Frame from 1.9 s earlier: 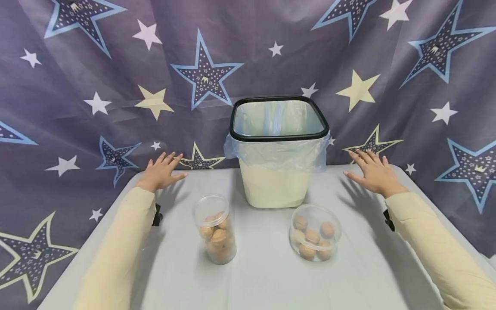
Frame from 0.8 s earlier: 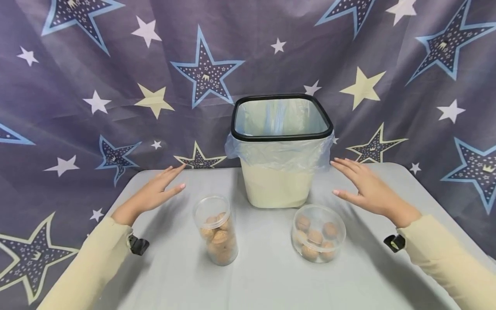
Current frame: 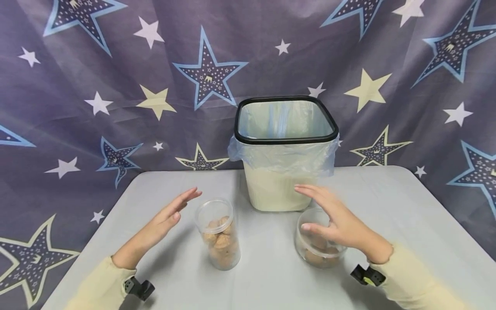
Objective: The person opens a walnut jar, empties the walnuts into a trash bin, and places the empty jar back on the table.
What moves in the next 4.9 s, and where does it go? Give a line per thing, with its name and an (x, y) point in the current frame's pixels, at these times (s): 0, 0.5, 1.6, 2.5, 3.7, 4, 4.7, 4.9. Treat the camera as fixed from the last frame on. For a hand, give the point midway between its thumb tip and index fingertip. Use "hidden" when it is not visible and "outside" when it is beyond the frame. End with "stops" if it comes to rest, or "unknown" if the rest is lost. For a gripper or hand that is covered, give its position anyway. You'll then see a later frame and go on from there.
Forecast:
tall clear plastic jar: (219, 236) (219, 236) (219, 236) (219, 235) (229, 231) (240, 227) (249, 220) (251, 220)
clear round jar lid: (214, 215) (214, 215) (215, 215) (215, 215) (234, 206) (252, 194) (269, 187) (271, 185)
bunch of brown walnuts: (221, 241) (221, 241) (220, 241) (220, 239) (228, 234) (237, 230) (246, 224) (247, 223)
left hand: (184, 198) (190, 212) (212, 227) (221, 234) (230, 230) (240, 224) (252, 218) (254, 218)
right hand: (293, 206) (258, 216) (206, 210) (205, 210) (226, 203) (243, 191) (261, 182) (263, 181)

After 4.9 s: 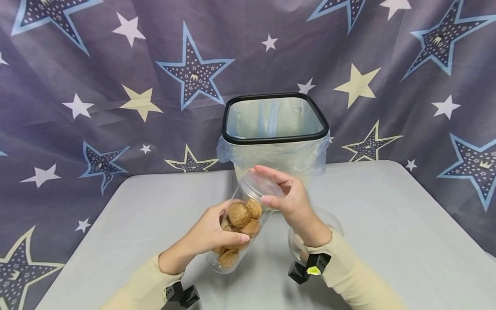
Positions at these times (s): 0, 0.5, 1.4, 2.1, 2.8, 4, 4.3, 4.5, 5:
tall clear plastic jar: (242, 222) (249, 231) (244, 219) (245, 220) (247, 220) stops
clear round jar lid: (262, 186) (271, 189) (268, 194) (271, 195) (275, 194) (282, 195) (284, 197) (285, 199) (284, 195)
bunch of brown walnuts: (239, 226) (245, 235) (241, 221) (242, 222) (244, 221) stops
left hand: (244, 221) (249, 231) (245, 218) stops
right hand: (252, 182) (262, 186) (262, 182) (261, 189) (264, 190) (275, 192) (277, 195) (277, 195) (279, 181)

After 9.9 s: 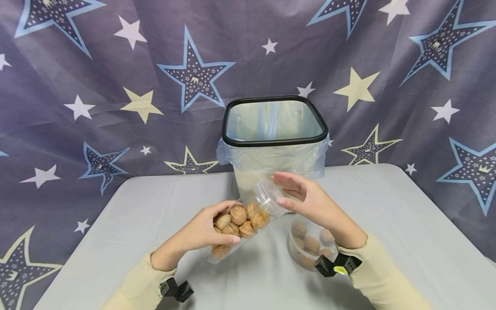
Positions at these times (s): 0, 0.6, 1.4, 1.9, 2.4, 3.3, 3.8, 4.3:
tall clear plastic jar: (243, 222) (242, 222) (231, 218) (218, 213) (212, 205) (207, 194) (206, 187) (201, 177)
clear round jar lid: (271, 197) (271, 198) (283, 192) (278, 203) (267, 228) (256, 264) (258, 267) (259, 268)
bunch of brown walnuts: (239, 224) (239, 224) (230, 220) (216, 214) (210, 207) (205, 195) (205, 190) (200, 180)
left hand: (237, 219) (238, 220) (227, 217) (215, 211) (208, 204) (205, 193) (204, 188) (199, 178)
right hand: (269, 186) (268, 193) (277, 189) (276, 200) (262, 219) (250, 253) (250, 259) (253, 257)

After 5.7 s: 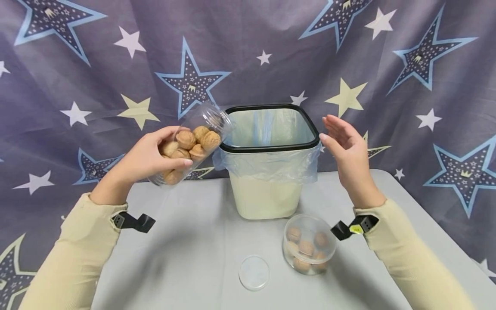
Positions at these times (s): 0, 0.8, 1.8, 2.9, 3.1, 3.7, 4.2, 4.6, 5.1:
tall clear plastic jar: (190, 145) (196, 130) (206, 116) (212, 106) (213, 106) (214, 105) stops
bunch of brown walnuts: (188, 148) (195, 131) (205, 118) (215, 108) (216, 108) (219, 108) (222, 105) stops
left hand: (187, 147) (194, 130) (204, 115) (209, 108) (210, 108) (211, 107) stops
right hand: (318, 126) (300, 118) (300, 123) (301, 124) unknown

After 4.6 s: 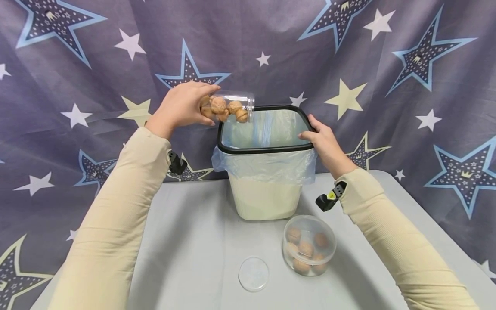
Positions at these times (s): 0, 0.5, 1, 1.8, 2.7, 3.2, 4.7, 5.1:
bunch of brown walnuts: (222, 108) (223, 107) (226, 110) (232, 111) (227, 110) (228, 108) (235, 113) (233, 114)

